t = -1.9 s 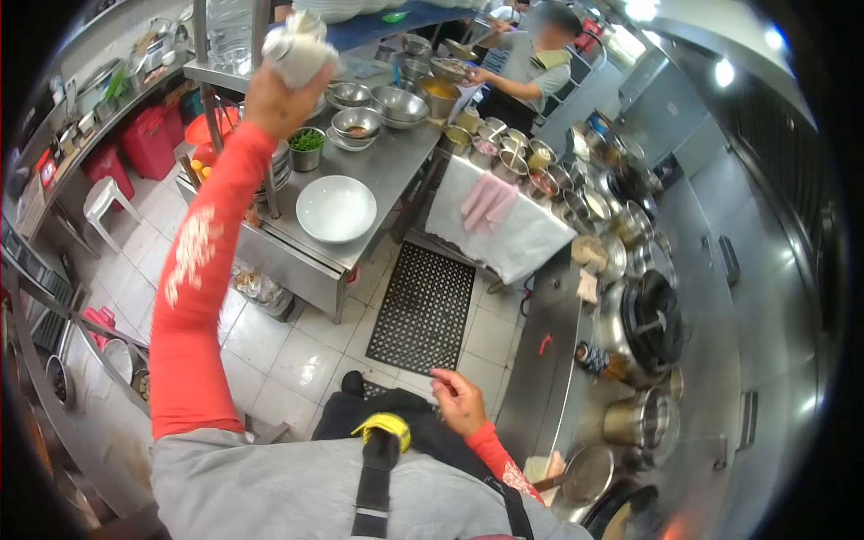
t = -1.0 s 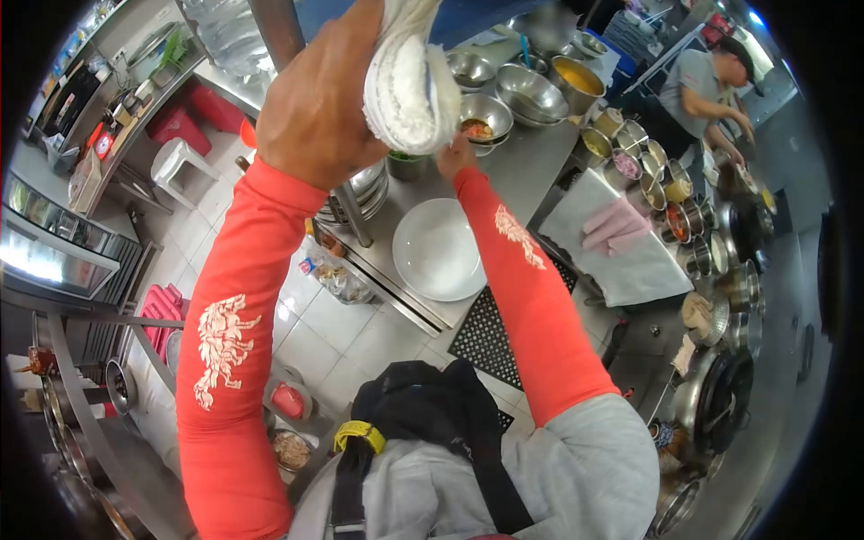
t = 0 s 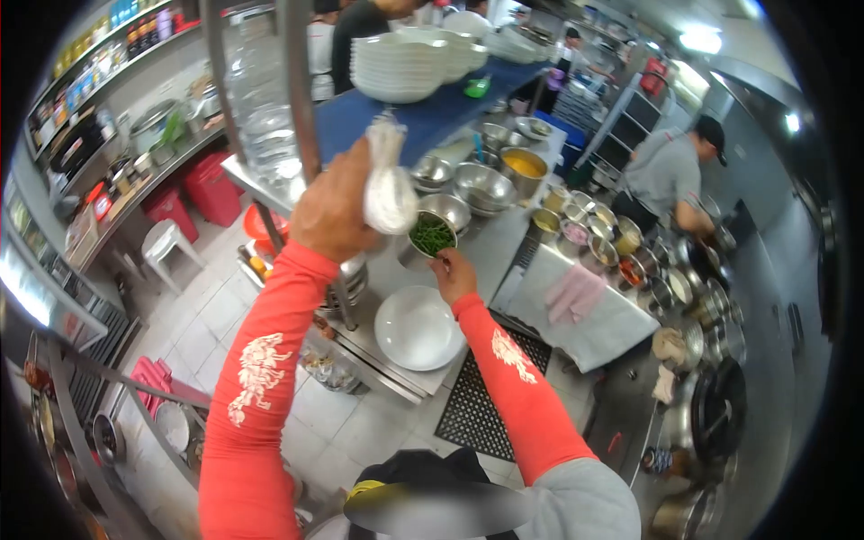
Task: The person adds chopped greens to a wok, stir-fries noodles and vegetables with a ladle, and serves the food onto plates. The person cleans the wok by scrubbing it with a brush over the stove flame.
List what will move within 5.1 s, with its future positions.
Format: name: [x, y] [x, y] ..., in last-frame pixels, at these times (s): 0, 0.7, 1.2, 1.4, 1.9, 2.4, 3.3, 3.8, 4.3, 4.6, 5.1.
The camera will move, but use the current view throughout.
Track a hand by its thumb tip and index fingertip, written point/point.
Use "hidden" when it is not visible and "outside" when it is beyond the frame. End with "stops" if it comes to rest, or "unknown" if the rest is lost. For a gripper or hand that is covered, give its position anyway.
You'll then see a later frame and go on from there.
white folded cloth: [387, 182] [514, 389] outside outside outside outside hidden outside outside outside hidden
left hand: [383, 197]/[367, 135] [539, 390]/[529, 363] outside/[625, 533] outside outside outside unknown

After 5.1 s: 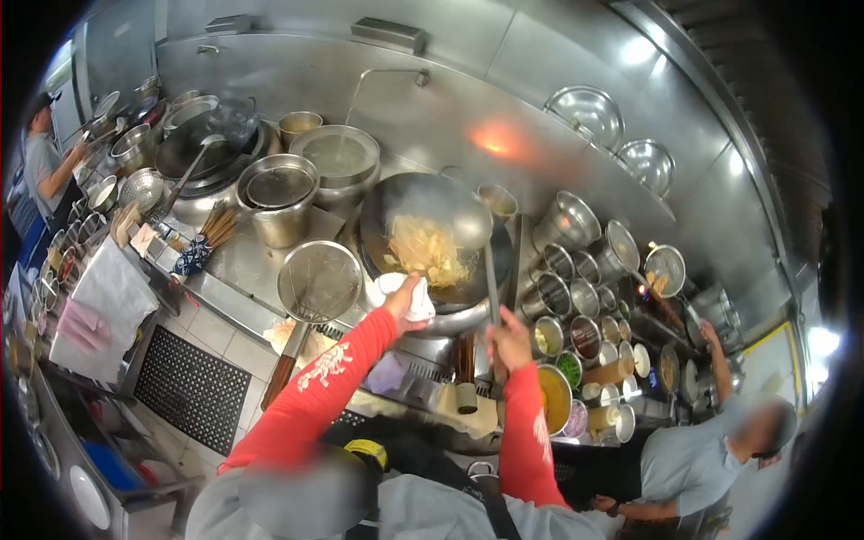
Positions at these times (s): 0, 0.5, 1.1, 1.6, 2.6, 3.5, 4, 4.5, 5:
white folded cloth: [409, 294] [407, 290] [389, 358] [410, 310] [418, 324] [416, 298] [414, 295] [419, 315] [421, 310]
long steel ladle with wooden handle: [490, 277] [482, 310] [480, 315] [477, 310] [485, 316] [489, 281] [445, 275] [495, 343] [491, 313]
large black wok: [435, 236] [434, 239] [423, 266] [433, 253] [430, 264] [438, 239] [437, 238] [428, 264] [434, 254]
stir-fried noodles and vegetables: [427, 250] [429, 265] [442, 233] [431, 264] [428, 254] [433, 242] [428, 248] [436, 266] [439, 234]
left hand: [416, 274]/[426, 290] [421, 282]/[420, 285] [404, 353]/[409, 351] [422, 300]/[424, 305] [434, 318]/[434, 316] [431, 290]/[436, 298] [427, 291]/[429, 292] [431, 305]/[434, 308] [433, 304]/[437, 309]
right hand: [489, 330]/[499, 306] [508, 366]/[507, 336] [506, 383]/[507, 350] [518, 374]/[512, 343] [533, 375]/[526, 346] [483, 329]/[497, 311] [471, 334]/[472, 304] [557, 420]/[550, 390] [523, 369]/[516, 342]

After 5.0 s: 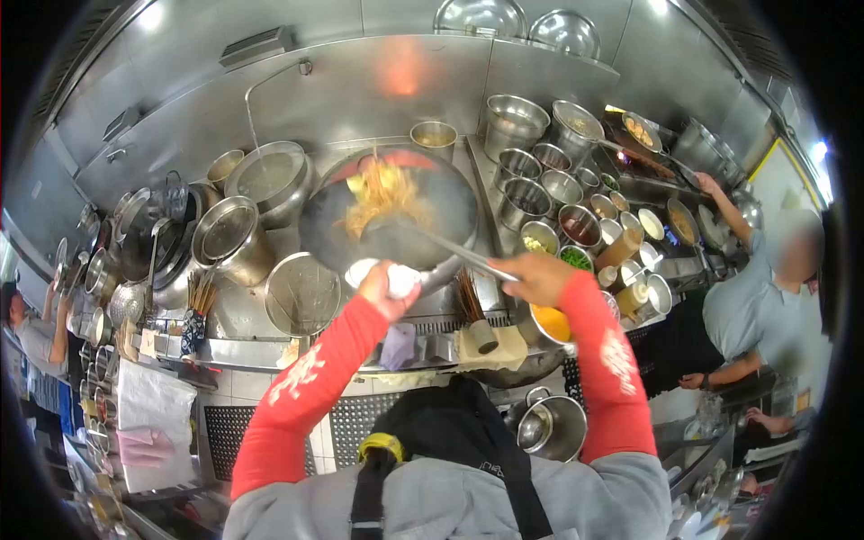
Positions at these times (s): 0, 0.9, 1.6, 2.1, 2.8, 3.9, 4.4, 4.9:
white folded cloth: [386, 277] [392, 324] [396, 306] [365, 281] [359, 310] [380, 318] [357, 354] outside
long steel ladle with wooden handle: [452, 247] [430, 237] [449, 255] [427, 246] [449, 277] [435, 281] [428, 270] [296, 485]
large black wok: [389, 216] [384, 228] [374, 220] [372, 221] [379, 227] [368, 228] [351, 268] [251, 538]
stir-fried noodles and vegetables: [382, 196] [370, 181] [365, 195] [354, 230] [380, 242] [367, 250] [352, 306] outside
left hand: [394, 265]/[401, 268] [409, 308]/[405, 304] [404, 291]/[413, 293] [374, 267]/[380, 270] [373, 306]/[375, 304] [392, 308]/[393, 308] [368, 341]/[369, 336] outside
right hand: [508, 289]/[487, 264] [490, 290]/[476, 264] [527, 297]/[502, 268] [469, 294]/[461, 263] [485, 290]/[468, 291] [505, 297]/[480, 308] [456, 265]/[444, 267] [327, 470]/[308, 466]

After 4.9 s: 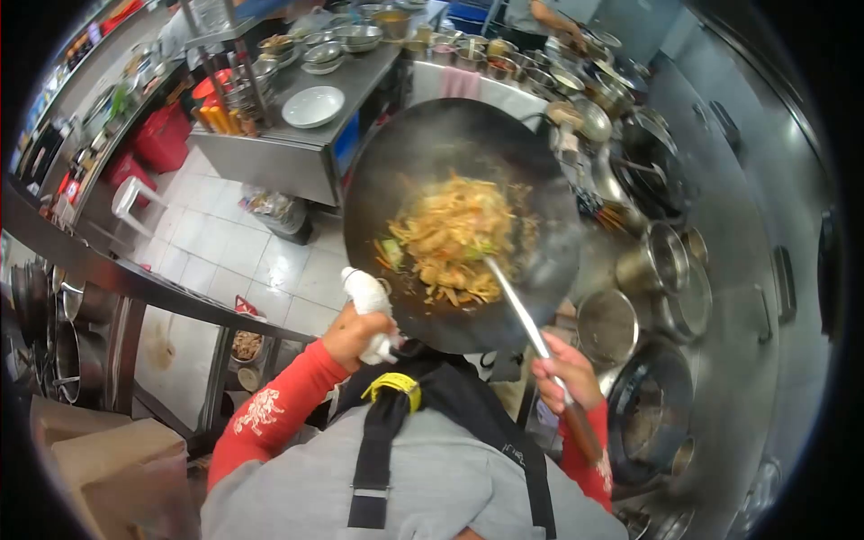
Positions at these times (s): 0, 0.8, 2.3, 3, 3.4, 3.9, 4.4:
white folded cloth: [370, 310] [294, 248] [374, 164] [406, 116] [397, 90] [382, 97] [379, 94]
long steel ladle with wooden handle: [521, 313] [355, 126] [353, 79] [329, 64] [312, 70] [333, 73] [312, 77]
large black wok: [462, 224] [289, 159] [290, 145] [320, 107] [323, 76] [314, 84] [309, 84]
stir-fried noodles and vegetables: [456, 236] [283, 144] [316, 81] [323, 63] stops
left hand: [387, 324]/[394, 317] [303, 239]/[303, 238] [364, 161]/[363, 164] [400, 112]/[395, 117] [392, 86]/[389, 89] [376, 93]/[373, 97] [374, 91]/[370, 94]
right hand: [547, 362]/[533, 332] [382, 121]/[364, 129] [391, 85]/[372, 71] [375, 65]/[357, 57] [344, 67]/[321, 73] [360, 63]/[345, 59] [341, 69]/[325, 70]

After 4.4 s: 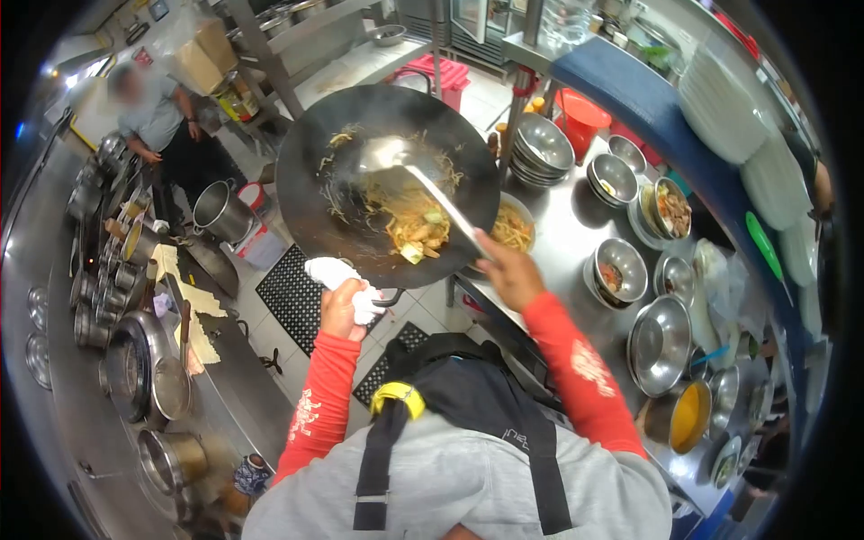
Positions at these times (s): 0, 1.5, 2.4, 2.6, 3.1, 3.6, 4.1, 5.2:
white folded cloth: [346, 286] [348, 259] [336, 264] [336, 261] [324, 264] [270, 321] [159, 319] [131, 360]
long steel ladle with wooden handle: [444, 205] [542, 249] [516, 257] [549, 258] [534, 254] [376, 238] [245, 195] [86, 278]
large black wok: [387, 186] [390, 173] [379, 174] [379, 172] [365, 175] [309, 226] [160, 265] [125, 384]
stir-fried noodles and vegetables: [510, 229] [499, 243] stops
left hand: [359, 283]/[360, 278] [359, 254]/[362, 254] [349, 257]/[349, 254] [349, 254]/[349, 252] [336, 260]/[335, 256] [274, 308]/[273, 306] [156, 311]/[158, 309] [124, 362]/[127, 360]
right hand: [484, 266]/[479, 234] [592, 313]/[580, 283] [568, 325]/[562, 299] [601, 330]/[595, 300] [587, 327]/[582, 300] [425, 301]/[429, 277] [276, 245]/[279, 234] [116, 260]/[110, 264]

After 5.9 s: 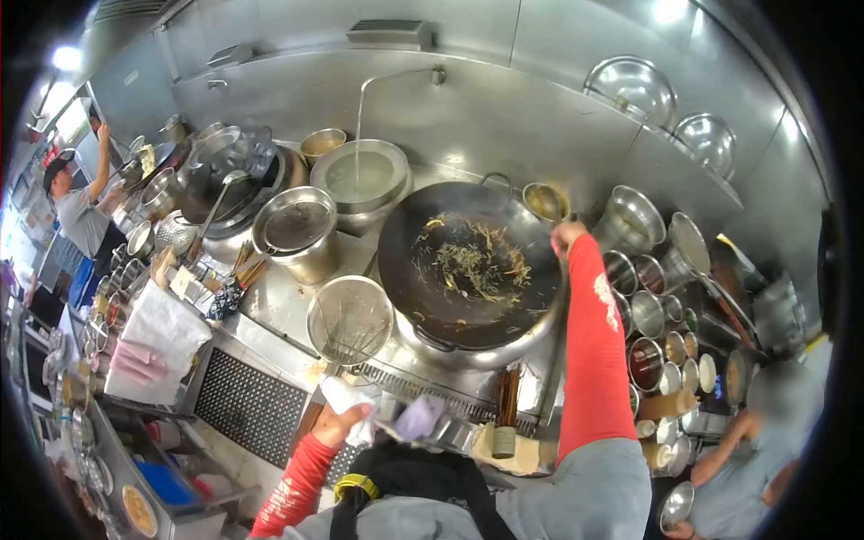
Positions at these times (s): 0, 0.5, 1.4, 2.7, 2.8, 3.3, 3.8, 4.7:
white folded cloth: [350, 408] [336, 402] [272, 408] [268, 412] [261, 422] [283, 402] [362, 388] hidden
long steel ladle with wooden handle: [558, 216] [551, 205] [364, 191] [376, 184] [359, 191] [381, 220] [475, 320] [547, 413]
left hand: [364, 406]/[370, 398] [349, 405]/[356, 402] [281, 412]/[292, 405] [282, 415]/[290, 405] [272, 423]/[283, 413] [292, 407]/[300, 396] [363, 410]/[355, 374] [500, 298]/[492, 289]
right hand: [556, 220]/[558, 219] [543, 236]/[546, 220] [402, 194]/[394, 199] [377, 227]/[386, 207] [363, 223]/[366, 214] [426, 224]/[415, 229] [497, 400]/[512, 359] [524, 528]/[545, 499]

